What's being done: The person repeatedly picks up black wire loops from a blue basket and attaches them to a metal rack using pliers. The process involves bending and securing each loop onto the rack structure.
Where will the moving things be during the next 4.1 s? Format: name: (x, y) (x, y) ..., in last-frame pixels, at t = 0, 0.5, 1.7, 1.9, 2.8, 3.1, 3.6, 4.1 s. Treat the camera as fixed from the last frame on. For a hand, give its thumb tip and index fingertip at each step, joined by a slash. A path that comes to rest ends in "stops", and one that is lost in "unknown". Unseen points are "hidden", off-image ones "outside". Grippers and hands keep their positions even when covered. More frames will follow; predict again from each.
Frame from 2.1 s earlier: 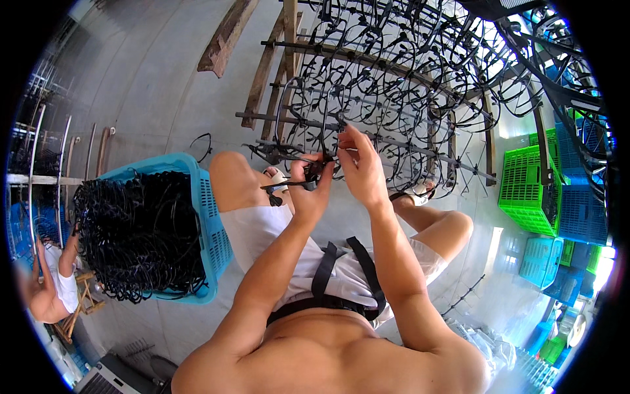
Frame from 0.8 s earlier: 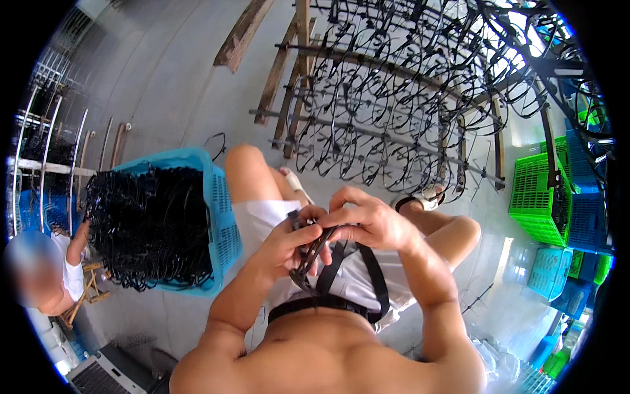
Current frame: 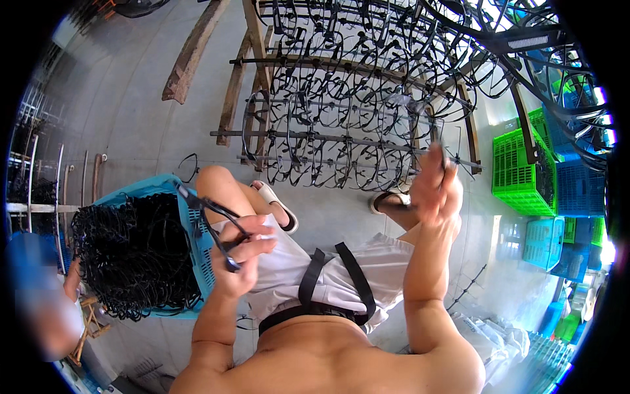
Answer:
black plastic eyeglass frame: (441, 163) (334, 148) (340, 144) stops
black plastic eyeglass frame: (215, 212) (296, 164) (316, 218) (338, 244) (480, 179) (381, 144) (373, 149) (373, 147)
black plastic eyeglass frame: (211, 229) (289, 179) (305, 224) (315, 260) (286, 271) (326, 205) (333, 212) (331, 210)
left hand: (262, 242)/(276, 245) (342, 181)/(339, 172) (335, 251)/(342, 252) (332, 274)/(353, 277) (338, 229)/(339, 216) (374, 182)/(374, 173) (375, 185)/(374, 178) (375, 182)/(371, 179)
right hand: (432, 167)/(413, 159) (338, 119)/(335, 122) (342, 208)/(331, 193) (347, 253)/(326, 223) (474, 172)/(459, 153) (387, 117)/(385, 116) (378, 131)/(380, 128) (376, 130)/(377, 128)

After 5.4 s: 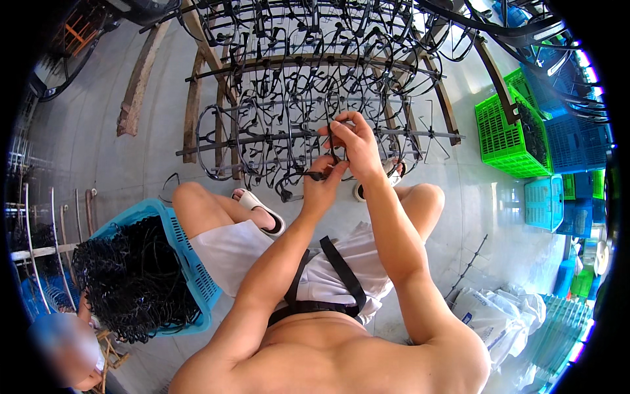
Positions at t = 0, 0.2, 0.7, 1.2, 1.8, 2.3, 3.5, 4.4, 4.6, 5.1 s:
black plastic eyeglass frame: (297, 177) (299, 180) (345, 277) (376, 137) (372, 142) (373, 141) (345, 158) hidden hidden hidden
black plastic eyeglass frame: hidden hidden hidden hidden hidden hidden hidden (164, 251) (164, 255) (252, 195)
left hand: (345, 163)/(339, 167) (343, 170)/(338, 168) (328, 296)/(325, 293) (380, 179)/(375, 170) (373, 169)/(371, 169) (375, 161)/(374, 160) (348, 153)/(345, 154) (186, 250)/(180, 253) (180, 263)/(180, 265) (267, 272)/(258, 260)
right hand: (336, 123)/(337, 121) (338, 123)/(337, 118) (368, 269)/(348, 267) (384, 111)/(377, 116) (378, 116)/(373, 125) (380, 122)/(375, 132) (357, 153)/(352, 155) (286, 213)/(285, 208) (217, 233)/(217, 229) (290, 213)/(270, 231)

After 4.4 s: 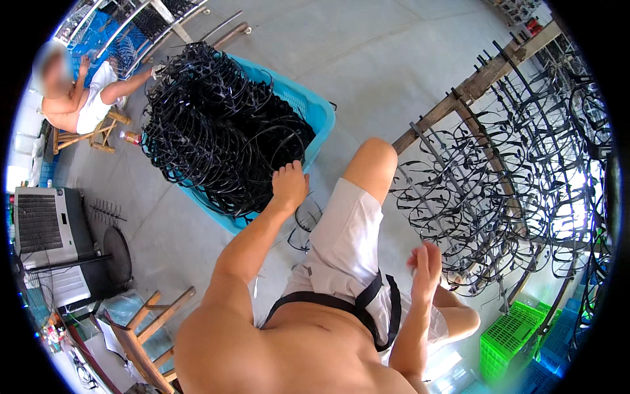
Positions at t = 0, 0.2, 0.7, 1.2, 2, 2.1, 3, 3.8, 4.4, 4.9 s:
black plastic eyeglass frame: (285, 146) (288, 151) (454, 229) (508, 281) (496, 279) (496, 279) (495, 280) (503, 282) (496, 293) (494, 285)
left hand: (304, 169)/(296, 165) (294, 173)/(290, 173) (392, 276)/(399, 263) (473, 305)/(478, 295) (480, 292)/(480, 288) (483, 290)/(483, 286) (483, 295)/(481, 294) (497, 299)/(496, 298) (490, 293)/(492, 293) (481, 299)/(485, 293)
right hand: (423, 249)/(422, 243) (382, 207)/(377, 202) (455, 264)/(440, 261) (522, 280)/(518, 277) (510, 273)/(503, 274) (509, 275)/(500, 278) (507, 281)/(499, 282) (520, 283)/(514, 281) (517, 281)/(514, 281) (509, 278)/(506, 275)

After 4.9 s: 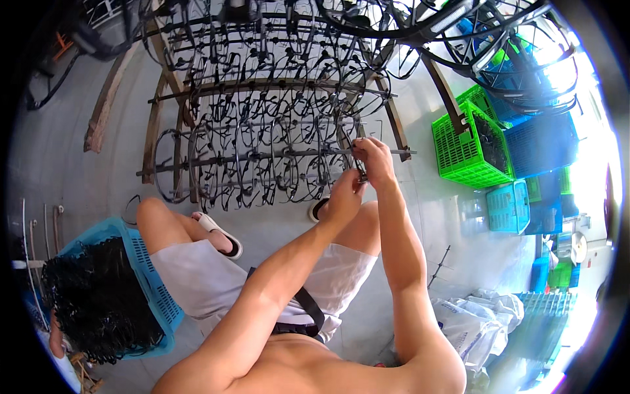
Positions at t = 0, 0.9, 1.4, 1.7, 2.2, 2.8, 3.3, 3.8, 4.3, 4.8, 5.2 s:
black plastic eyeglass frame: hidden hidden hidden hidden hidden hidden hidden (132, 254) (118, 266) (127, 277) (127, 284)
left hand: (364, 183)/(360, 175) (355, 186)/(349, 172) (357, 184)/(351, 175) (359, 183)/(353, 182) (360, 165)/(356, 161) (361, 130)/(350, 124) (347, 228)/(350, 216) (134, 259)/(130, 259) (120, 272)/(125, 267) (145, 312)/(142, 306) (120, 307)/(115, 305)
right hand: (362, 140)/(357, 141) (362, 142)/(358, 148) (366, 146)/(365, 152) (368, 151)/(369, 158) (367, 159)/(366, 164) (361, 162)/(359, 166) (365, 147)/(361, 144) (266, 227)/(262, 215) (165, 260)/(165, 256) (134, 257)/(141, 246) (152, 284)/(147, 278)

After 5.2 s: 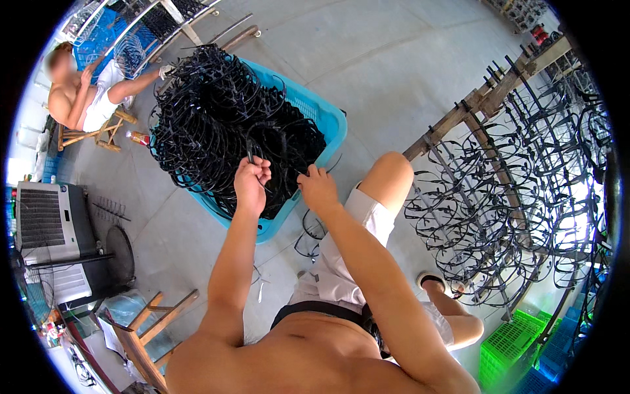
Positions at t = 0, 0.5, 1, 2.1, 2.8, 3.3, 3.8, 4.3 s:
black plastic eyeglass frame: (285, 163) (312, 180) (436, 284) (514, 311) (503, 297) (502, 302) (504, 299) (502, 304)
left hand: (257, 168)/(256, 162) (265, 136)/(262, 130) (415, 232)/(430, 212) (484, 336)/(487, 330) (484, 317)/(483, 314) (488, 315)/(488, 312) (492, 311)/(486, 313) (488, 318)/(485, 315)
right hand: (300, 187)/(302, 179) (341, 162)/(334, 162) (448, 275)/(436, 275) (533, 298)/(530, 294) (514, 295)/(512, 292) (512, 301)/(512, 297) stops

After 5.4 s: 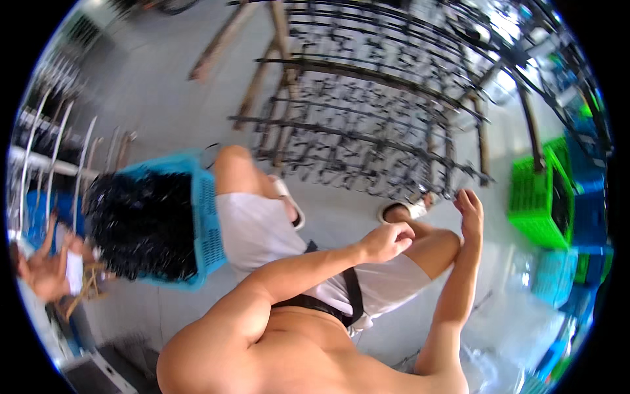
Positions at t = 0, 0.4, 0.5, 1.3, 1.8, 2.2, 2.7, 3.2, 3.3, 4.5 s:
black plastic eyeglass frame: (455, 187) (462, 178) (460, 175) (464, 172) (463, 180) hidden hidden hidden hidden hidden
bunch of black eyeglass frames: hidden hidden hidden hidden hidden hidden (174, 188) (142, 195) (136, 192) (143, 201)
black plastic eyeglass frame: hidden hidden hidden hidden hidden hidden hidden (152, 186) (147, 182) (157, 159)
left hand: (411, 239)/(411, 234) (462, 204)/(456, 191) (458, 195)/(452, 190) (464, 193)/(461, 195) (458, 223)/(455, 216) (193, 198)/(184, 196) (171, 198)/(163, 197) (135, 219)/(129, 218) (130, 213)/(124, 212) (120, 213)/(123, 209)
right hand: (462, 191)/(457, 191) (474, 166)/(468, 166) (473, 164)/(466, 165) (475, 169)/(470, 168) (480, 169)/(477, 175) (464, 218)/(469, 215) (241, 205)/(242, 197) (162, 194)/(163, 182) (155, 184)/(155, 181) (170, 161)/(170, 165)

